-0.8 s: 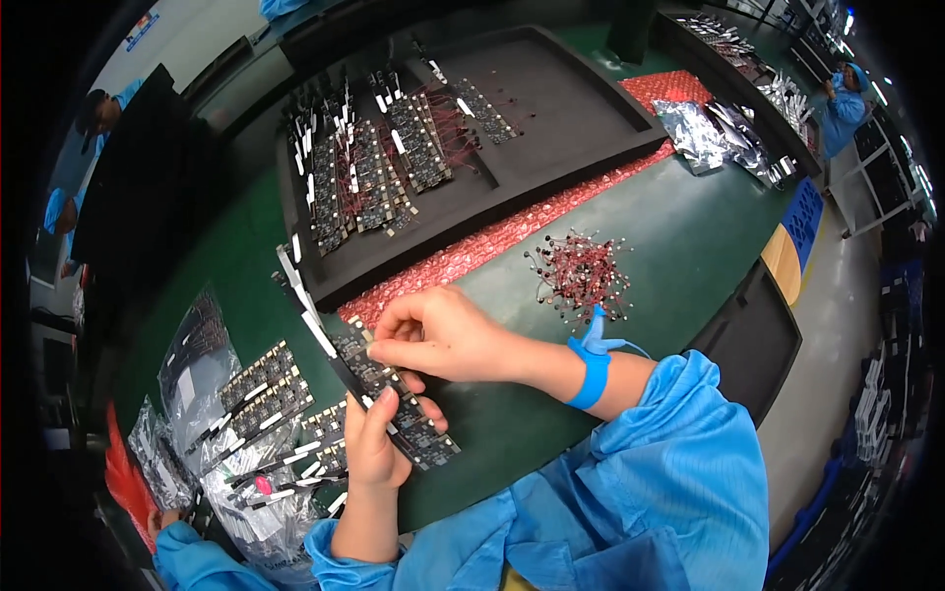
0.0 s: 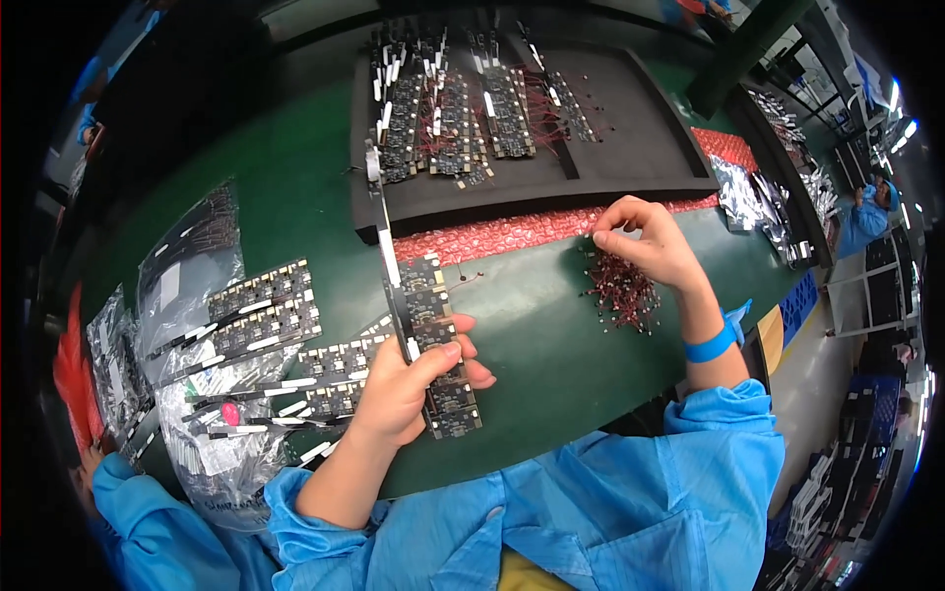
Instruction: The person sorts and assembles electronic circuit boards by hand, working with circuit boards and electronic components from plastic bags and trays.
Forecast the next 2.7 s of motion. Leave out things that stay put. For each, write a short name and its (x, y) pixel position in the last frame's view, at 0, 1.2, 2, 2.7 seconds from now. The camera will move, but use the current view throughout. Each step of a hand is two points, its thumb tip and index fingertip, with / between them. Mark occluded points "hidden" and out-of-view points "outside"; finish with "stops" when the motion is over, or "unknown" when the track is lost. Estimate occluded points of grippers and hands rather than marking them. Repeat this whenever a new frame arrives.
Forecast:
bunch of black circuit boards with ribbon cables: (434, 343) (400, 330) (421, 340) (420, 337)
small component with red and black wires: (592, 238) (451, 332) stops
left hand: (455, 345)/(466, 322) (437, 335)/(432, 308) (425, 336)/(446, 328) (433, 335)/(444, 310)
right hand: (599, 242)/(601, 238) (461, 332)/(459, 329) (462, 334)/(464, 339) (463, 333)/(464, 337)

